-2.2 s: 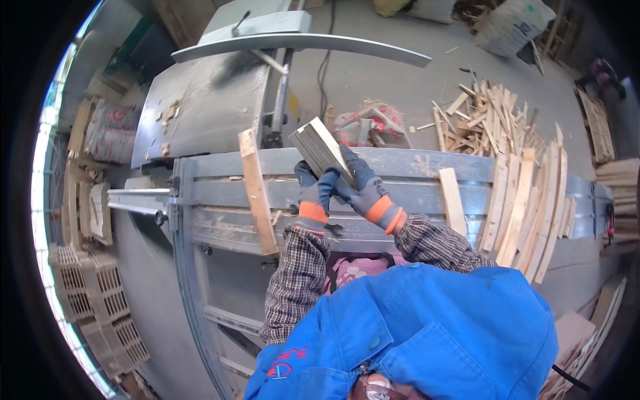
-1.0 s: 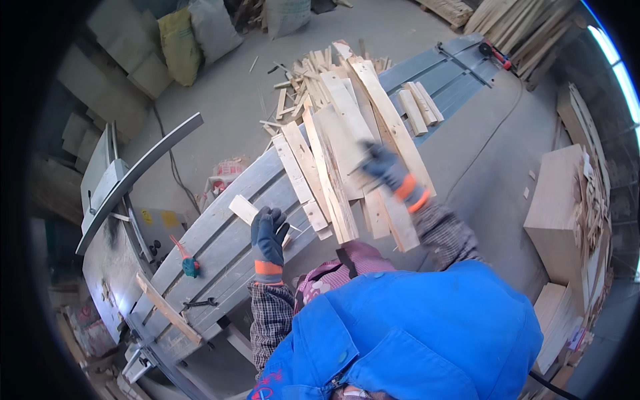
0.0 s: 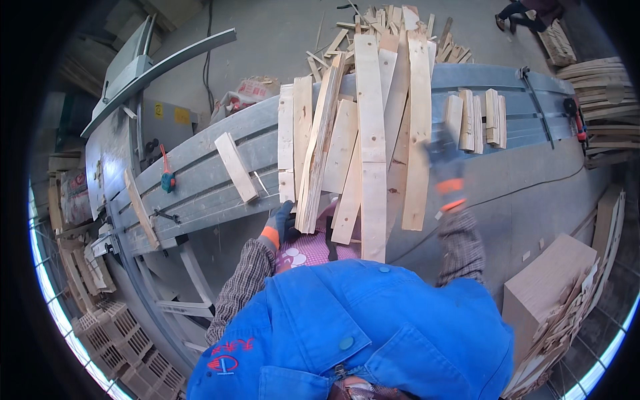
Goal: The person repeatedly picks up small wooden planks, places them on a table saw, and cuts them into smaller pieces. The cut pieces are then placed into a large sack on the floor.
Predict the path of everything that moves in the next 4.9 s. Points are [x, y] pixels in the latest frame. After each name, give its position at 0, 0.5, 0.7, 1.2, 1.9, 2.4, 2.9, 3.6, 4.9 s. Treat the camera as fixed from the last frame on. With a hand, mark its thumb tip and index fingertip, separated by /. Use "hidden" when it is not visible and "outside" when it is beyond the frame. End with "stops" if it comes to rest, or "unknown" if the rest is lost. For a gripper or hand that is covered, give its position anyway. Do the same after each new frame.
long pale wooden plank: [372, 145] [385, 144] [374, 161] [173, 186] [122, 199] [123, 203] [117, 202] [124, 170] [115, 178]
left hand: [289, 202]/[294, 204] [262, 216]/[261, 222] [233, 229]/[235, 232] [197, 272]/[195, 249] [150, 237]/[142, 237] [145, 241]/[144, 241] [131, 233]/[134, 231] [132, 209]/[132, 210] [126, 201]/[115, 201]
right hand: [426, 147]/[441, 126] [384, 179]/[410, 146] [379, 172]/[381, 143] [164, 181]/[166, 164] [123, 179]/[126, 177] [123, 200]/[132, 180] [125, 179]/[113, 179] [118, 156]/[115, 160] [120, 166]/[112, 171]

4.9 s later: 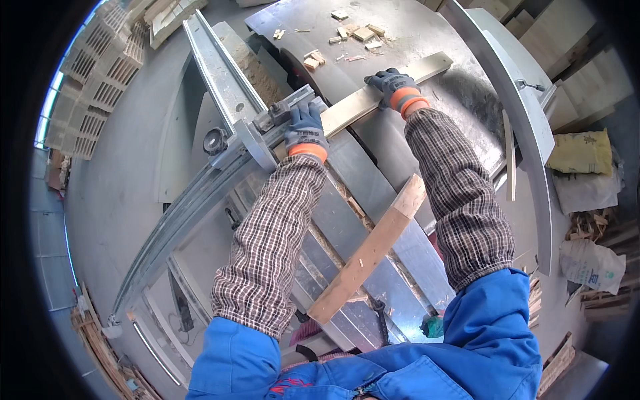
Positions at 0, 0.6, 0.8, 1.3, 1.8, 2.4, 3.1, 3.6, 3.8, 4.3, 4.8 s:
long pale wooden plank: [362, 102] [365, 103] [364, 100] [426, 122] [400, 151] [415, 138] [351, 123] [345, 113] [343, 113] [344, 112] [345, 106]
short plain wooden block: hidden hidden hidden [313, 133] [316, 134] [313, 147] [339, 224] stops
left hand: [322, 139]/[312, 106] [323, 137]/[312, 105] [323, 137]/[311, 104] [323, 139]/[323, 115] [334, 143]/[323, 116] [352, 138]/[346, 117] [348, 178]/[328, 145] [315, 127]/[308, 106] [320, 137]/[305, 106] stops
right hand: [384, 105]/[367, 79] [387, 104]/[371, 80] [388, 103]/[372, 79] [422, 144]/[405, 118] [396, 179]/[370, 154] [424, 156]/[402, 126] [368, 131]/[358, 94] [378, 112]/[369, 86] [376, 110]/[366, 85] stops

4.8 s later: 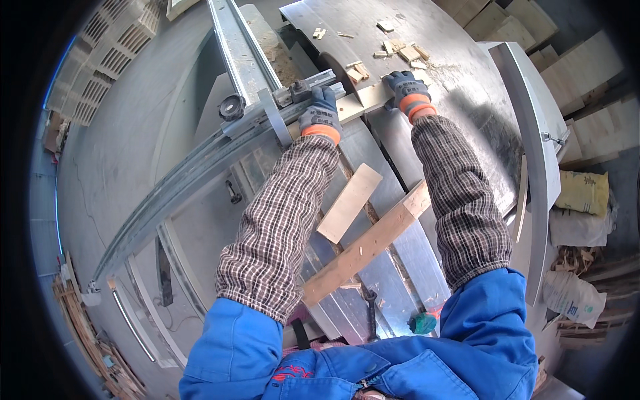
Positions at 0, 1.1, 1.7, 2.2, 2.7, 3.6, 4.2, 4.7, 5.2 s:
long pale wooden plank: [364, 99] [435, 137] [350, 123] [346, 112] [338, 113] [334, 107] [335, 112] [328, 107] [325, 119]
short wooden block with a knot: hidden [328, 117] [338, 172] [338, 188] stops
small wooden offcut with a knot: hidden hidden hidden hidden hidden [362, 98] [378, 106] [493, 278] [443, 288]
left hand: [333, 126]/[322, 90] [339, 133]/[323, 109] [363, 182]/[351, 159] [325, 123]/[323, 104] [317, 119]/[317, 101] [319, 111]/[319, 84] [321, 124]/[320, 87] [314, 121]/[317, 83] [312, 132]/[314, 107]
right hand: [389, 106]/[385, 81] [434, 152]/[433, 123] [349, 138]/[348, 112] [349, 114]/[358, 125] [331, 122]/[333, 132] [330, 115]/[336, 123] [390, 116]/[381, 92] [483, 283]/[493, 272] [438, 296]/[445, 293]

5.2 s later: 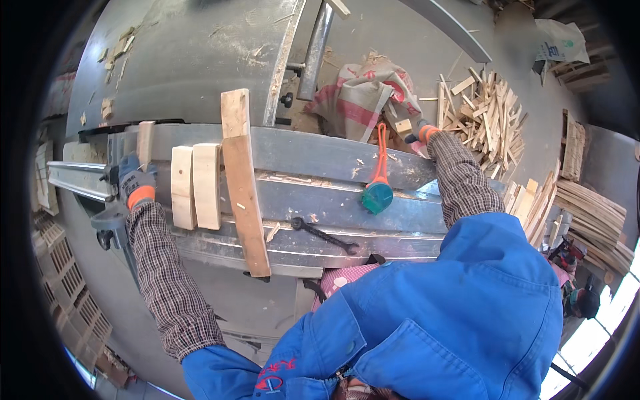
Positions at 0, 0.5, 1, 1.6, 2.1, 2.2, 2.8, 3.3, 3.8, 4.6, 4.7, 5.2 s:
long pale wooden plank: [146, 148] [169, 156] [184, 189] [202, 217] [206, 215] [204, 231] [362, 297] [490, 271] [515, 273] hidden hidden hidden
short plain wooden block: [207, 186] [207, 186] [223, 189] [233, 198] [240, 208] [244, 217] [414, 285] [496, 274] [519, 279] [534, 250] [542, 243] [542, 231]
short wooden block with a knot: [183, 187] [183, 183] [205, 213] [215, 231] [219, 238] [224, 256] [423, 340] [507, 298] [524, 292] hidden hidden hidden
left hand: [149, 167]/[132, 154] [196, 180]/[162, 165] [216, 192]/[193, 185] [215, 224]/[217, 208] [225, 227]/[218, 208] [225, 243]/[217, 221] [353, 307]/[347, 277] [468, 261]/[469, 240] [510, 269]/[507, 248] [512, 285]/[513, 266] [496, 283]/[493, 266] [411, 292]/[403, 284]
right hand: [404, 139]/[412, 129] [401, 96]/[404, 81] [221, 183]/[234, 163] [207, 215]/[229, 180] [220, 246]/[230, 203] [234, 250]/[236, 213] [417, 299]/[402, 274] [505, 307]/[509, 275] [528, 294]/[526, 276] [533, 260]/[536, 252] [541, 248]/[545, 238] [535, 232]/[548, 229]

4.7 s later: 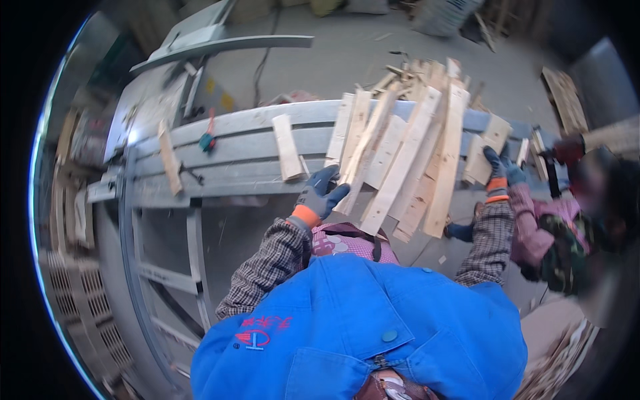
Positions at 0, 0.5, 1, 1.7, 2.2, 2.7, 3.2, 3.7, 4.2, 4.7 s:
brownish wooden plank: [169, 158] [169, 158] [169, 158] [165, 161] [158, 153] [158, 154] [166, 137] [151, 131] [144, 134] [143, 135]
left hand: [351, 188]/[340, 169] [268, 227]/[264, 221] [239, 214]/[236, 210] [199, 185]/[180, 191] [181, 182]/[185, 185] [185, 187]/[192, 186] [189, 175]/[190, 173] [153, 155]/[146, 153] [152, 150]/[136, 147] [150, 151]/[137, 147]
right hand: [490, 153]/[498, 145] [478, 146]/[503, 137] [398, 155]/[409, 140] [255, 170]/[255, 160] [224, 155]/[223, 148] [191, 157]/[196, 152] [177, 144]/[184, 138] [162, 122]/[152, 123] [157, 120]/[148, 118] [155, 121]/[148, 119]

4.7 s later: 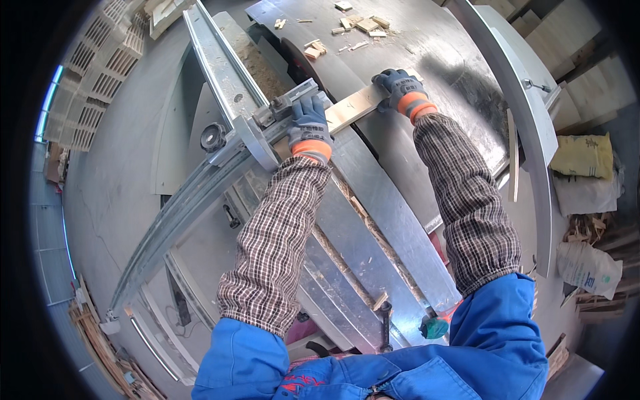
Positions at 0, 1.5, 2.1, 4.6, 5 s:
brownish wooden plank: [350, 109] [423, 135] [433, 188] [385, 262] [401, 277]
short tan wooden block: hidden [312, 129] [323, 130] outside outside
left hand: [328, 136]/[315, 98] [322, 122]/[315, 93] [325, 137]/[313, 94] [383, 283]/[366, 258] [404, 307]/[373, 278]
right hand: [385, 107]/[376, 81] [417, 127]/[434, 131] [437, 171]/[432, 189] outside outside

